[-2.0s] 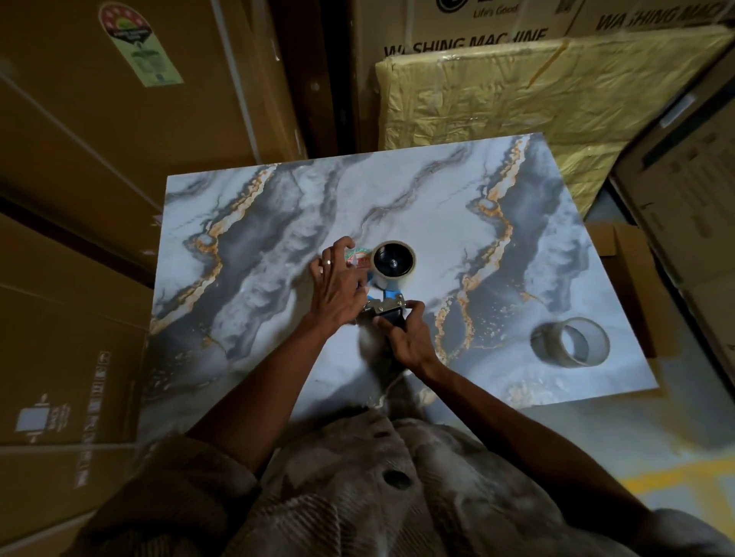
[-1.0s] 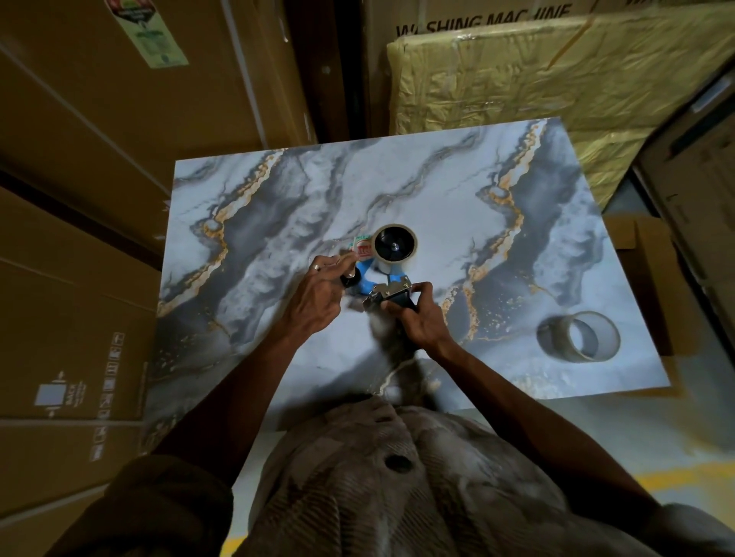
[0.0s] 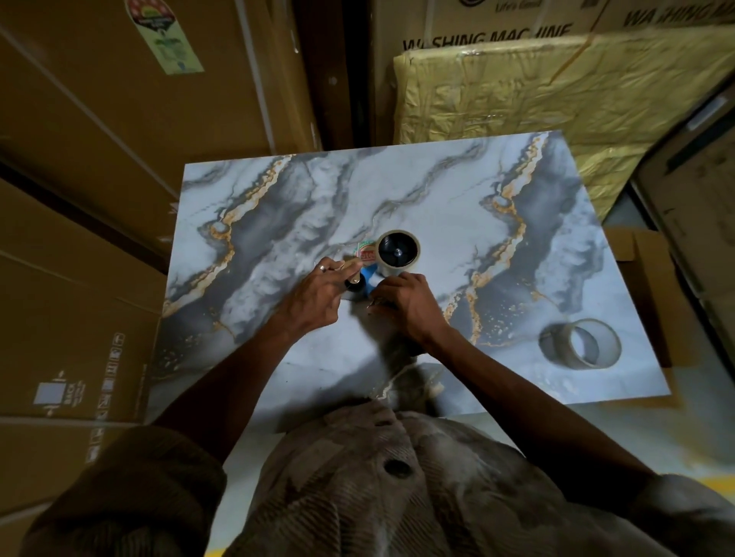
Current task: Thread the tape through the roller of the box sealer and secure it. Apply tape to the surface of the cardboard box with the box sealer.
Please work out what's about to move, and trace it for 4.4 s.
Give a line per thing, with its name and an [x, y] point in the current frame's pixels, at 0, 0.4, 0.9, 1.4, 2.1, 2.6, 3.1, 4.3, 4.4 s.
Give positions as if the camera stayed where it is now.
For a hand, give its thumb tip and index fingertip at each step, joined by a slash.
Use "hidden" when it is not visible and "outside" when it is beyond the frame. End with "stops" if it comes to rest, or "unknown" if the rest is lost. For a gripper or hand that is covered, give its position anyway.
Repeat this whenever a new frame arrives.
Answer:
handheld tape dispenser with tape roll: [387, 270] [385, 269] [388, 279] [390, 282] [407, 292] [432, 270] [406, 277] [414, 309] [414, 311]
left hand: [333, 292]/[359, 267] [331, 297]/[358, 268] [333, 295]/[363, 260] [334, 285]/[351, 269] [339, 284]/[348, 280] [351, 298]/[356, 290] [369, 305]/[366, 291] [374, 330]/[364, 324] [374, 331]/[365, 325]
right hand: [373, 309]/[375, 301] [377, 308]/[382, 281] [385, 315]/[408, 294] [387, 320]/[403, 310] [410, 308]/[404, 321] [412, 305]/[406, 318] [393, 313]/[408, 330] [402, 350]/[420, 360] [401, 353]/[419, 365]

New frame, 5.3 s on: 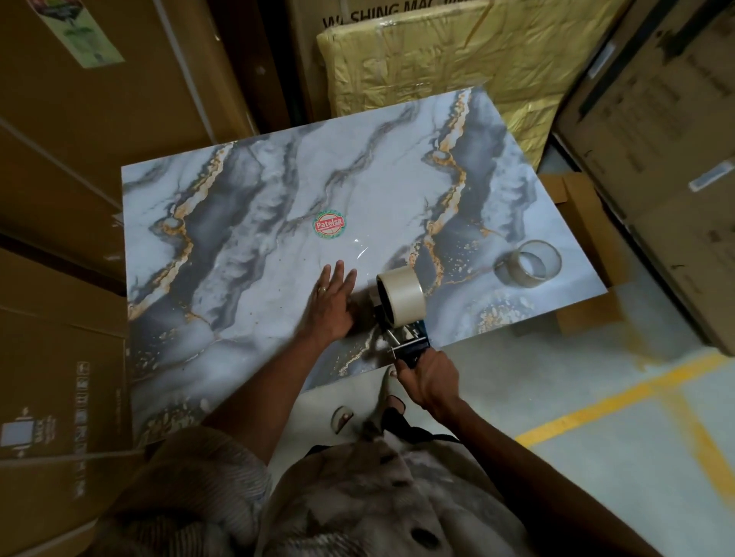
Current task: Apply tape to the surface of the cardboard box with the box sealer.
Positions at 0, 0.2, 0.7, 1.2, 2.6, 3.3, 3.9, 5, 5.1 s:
handheld tape dispenser with tape roll: [403, 318] [404, 316] [411, 335] [419, 352] [423, 370] [420, 374] [419, 374] [424, 393] [431, 392]
left hand: [339, 314]/[350, 271] [357, 316]/[360, 278] [370, 331]/[371, 293] [357, 339]/[379, 303] [377, 360]/[376, 325] [379, 360]/[376, 326] [377, 359]/[377, 324] [371, 365]/[378, 325] [371, 363]/[378, 327]
right hand: [394, 359]/[417, 365] [392, 361]/[416, 365] [405, 378]/[426, 385] [412, 400]/[430, 405] [427, 431]/[436, 446] [426, 432]/[432, 442] [422, 432]/[432, 442] [430, 446]/[439, 453] [431, 445]/[439, 463]

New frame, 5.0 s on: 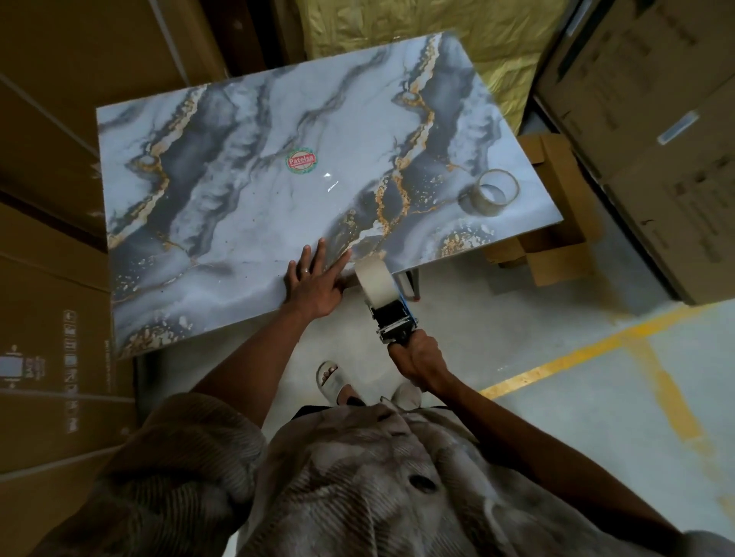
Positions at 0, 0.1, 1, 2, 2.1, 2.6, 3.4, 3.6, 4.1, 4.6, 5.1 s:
handheld tape dispenser with tape roll: [386, 302] [390, 297] [379, 226] [348, 175] [349, 167] [354, 144] [358, 141] [360, 145] [365, 154] [368, 154] [372, 151]
left hand: [340, 286]/[346, 249] [340, 285]/[346, 250] [315, 234]/[329, 229] [291, 201]/[293, 194] [293, 193]/[293, 187] [311, 168]/[310, 163] [315, 170]/[322, 158] [314, 169]/[316, 161] [308, 163]/[318, 166] [309, 159]/[320, 160] [317, 166]/[325, 165]
right hand: [390, 348]/[399, 355] [390, 344]/[396, 358] [371, 237]/[364, 244] [341, 171]/[325, 178] [344, 163]/[328, 169] [352, 139]/[336, 147] [351, 140]/[339, 143] [355, 140]/[344, 146] [363, 143]/[348, 157] [366, 143]/[351, 158] [373, 139]/[357, 153]

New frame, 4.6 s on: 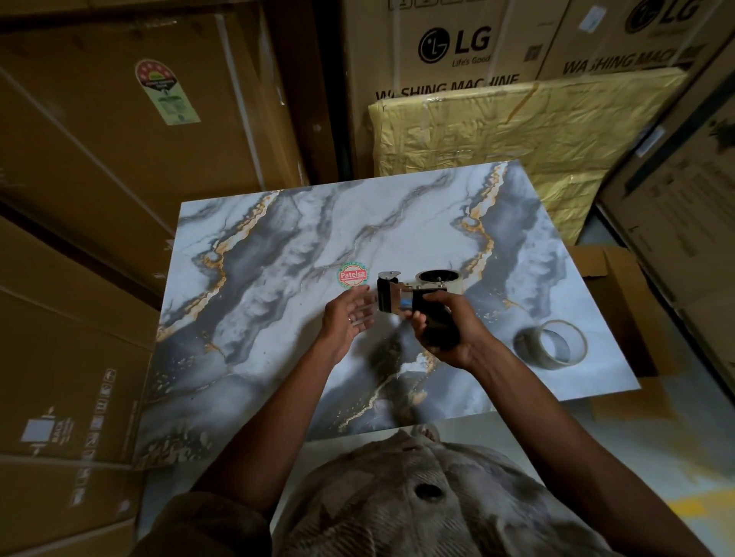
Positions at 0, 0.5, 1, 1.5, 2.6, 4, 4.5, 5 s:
handheld tape dispenser with tape roll: [421, 299] [427, 296] [418, 291] [421, 282] [434, 219] [433, 233] stops
left hand: [361, 292]/[372, 292] [368, 300]/[375, 300] [362, 278]/[368, 275] [365, 276]/[372, 268] [361, 261]/[369, 261] [356, 314]/[346, 294] [318, 344]/[301, 310] [296, 275]/[272, 229]
right hand: [422, 298]/[404, 306] [429, 295]/[411, 303] [421, 298]/[403, 304] [429, 290]/[413, 300] [428, 240]/[422, 241] [412, 275]/[422, 263] [361, 335]/[385, 297] [352, 262]/[382, 215]

